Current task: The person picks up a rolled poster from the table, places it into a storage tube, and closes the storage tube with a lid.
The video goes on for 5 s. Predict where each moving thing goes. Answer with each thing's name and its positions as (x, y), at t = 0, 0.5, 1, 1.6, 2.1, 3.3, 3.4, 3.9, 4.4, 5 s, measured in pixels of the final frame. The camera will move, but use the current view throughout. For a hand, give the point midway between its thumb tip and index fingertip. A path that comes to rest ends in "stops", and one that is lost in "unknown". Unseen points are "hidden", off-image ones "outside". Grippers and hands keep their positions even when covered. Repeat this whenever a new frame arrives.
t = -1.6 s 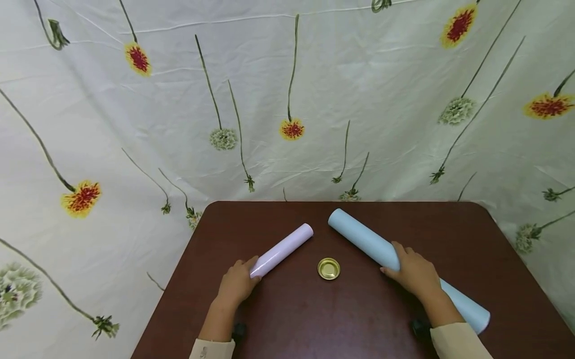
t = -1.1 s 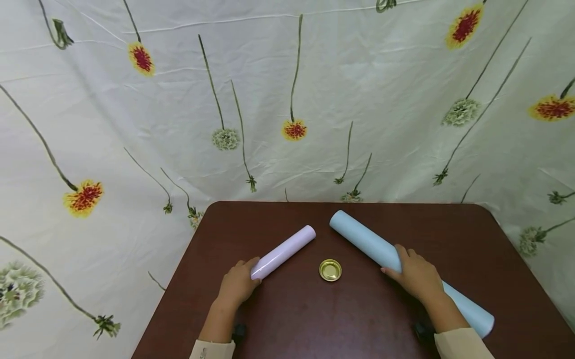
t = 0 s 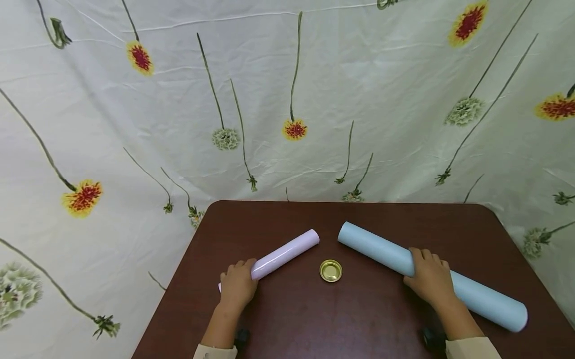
rolled lavender poster: (273, 261) (273, 255) (275, 252) (281, 251) (286, 254) (289, 257) (289, 257) (291, 257) (293, 257) (296, 257)
left hand: (245, 268) (244, 263) (245, 260) (248, 260) stops

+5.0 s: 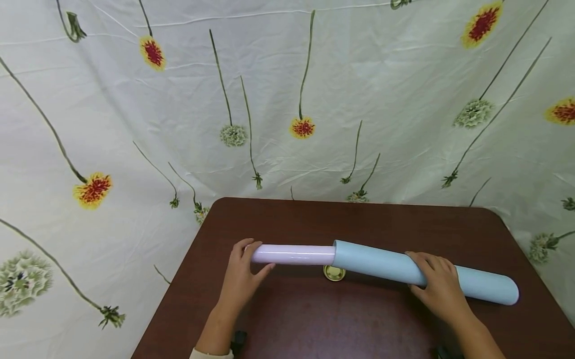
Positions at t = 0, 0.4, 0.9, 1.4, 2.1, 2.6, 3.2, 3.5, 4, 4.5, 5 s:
light blue storage tube: (421, 270) (421, 271) (420, 272) (419, 274) (416, 275) (415, 274) (414, 275) (414, 275) (412, 275) stops
left hand: (257, 255) (259, 253) (261, 253) (261, 252) (264, 251) (264, 250) (267, 248) (269, 249) (269, 251) (272, 252) (276, 254)
right hand: (396, 269) (396, 270) (395, 271) (392, 272) (389, 273) (389, 273) (388, 273) stops

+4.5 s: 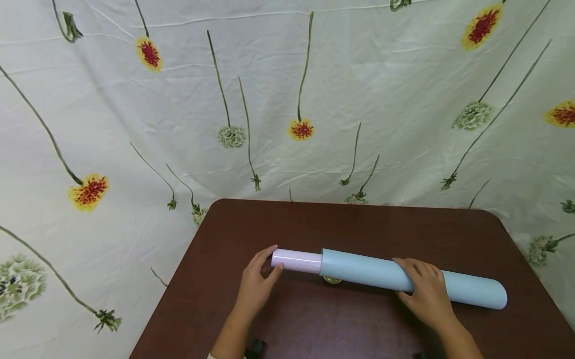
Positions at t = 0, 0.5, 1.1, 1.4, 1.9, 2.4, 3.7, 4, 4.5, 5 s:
light blue storage tube: (411, 277) (408, 278) (406, 277) (404, 278) (403, 278) (402, 279) (400, 280) stops
left hand: (270, 255) (274, 256) (278, 258) (280, 258) (283, 260) (287, 262) (292, 265) (292, 268) stops
right hand: (384, 275) (382, 275) (380, 276) (379, 276) (378, 276) (377, 277) (374, 278) stops

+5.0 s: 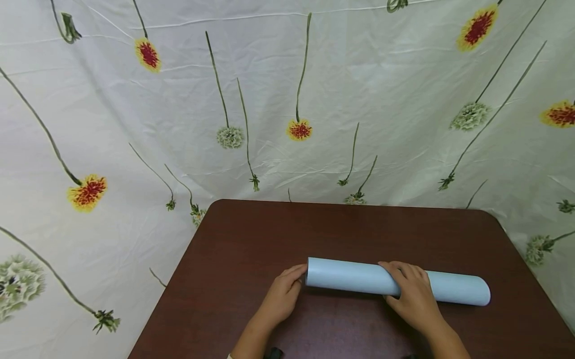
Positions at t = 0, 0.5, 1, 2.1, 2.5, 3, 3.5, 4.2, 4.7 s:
light blue storage tube: (395, 280) (402, 277) (412, 278) (429, 279) (428, 279) (428, 279) (427, 280) (426, 279) (423, 278)
round gold lid: (331, 277) (331, 277) (331, 277) (331, 277) (331, 272) (330, 274) (329, 282) (324, 278) (315, 268)
left hand: (291, 271) (298, 268) (302, 269) (316, 271) (321, 277) (322, 276) (320, 281) (318, 278) (312, 265)
right hand: (370, 279) (377, 275) (386, 274) (399, 271) stops

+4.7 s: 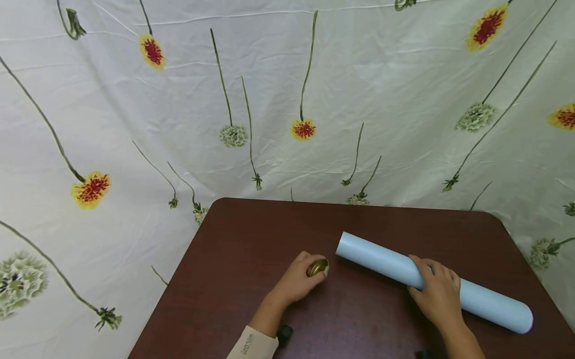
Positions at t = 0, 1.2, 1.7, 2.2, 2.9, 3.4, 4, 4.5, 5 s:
light blue storage tube: (427, 279) (410, 278) (405, 279) (401, 279) (390, 280) (388, 280) (385, 280) (383, 279) (375, 274)
round gold lid: (318, 268) (311, 255) (315, 256) (312, 256) hidden hidden hidden hidden (287, 258)
left hand: (315, 265) (304, 249) (306, 250) (304, 251) (305, 251) (306, 254) (301, 255) (299, 255) (292, 247)
right hand: (398, 271) (385, 273) (381, 276) (376, 278) (366, 278) (362, 278) (359, 279) (357, 278) (360, 273)

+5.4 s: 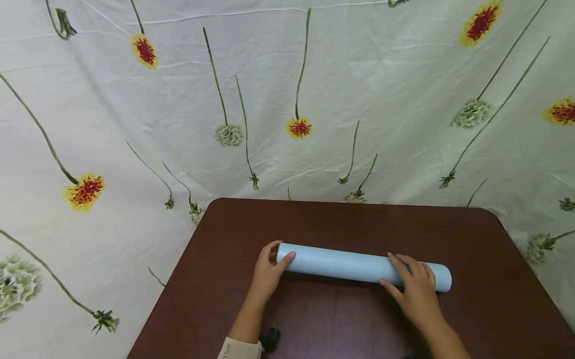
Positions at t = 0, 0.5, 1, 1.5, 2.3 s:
light blue storage tube: (362, 267) (351, 264) stops
left hand: (277, 245) (267, 244) (265, 247) (265, 251) (265, 252)
right hand: (372, 269) (393, 263) (405, 263) stops

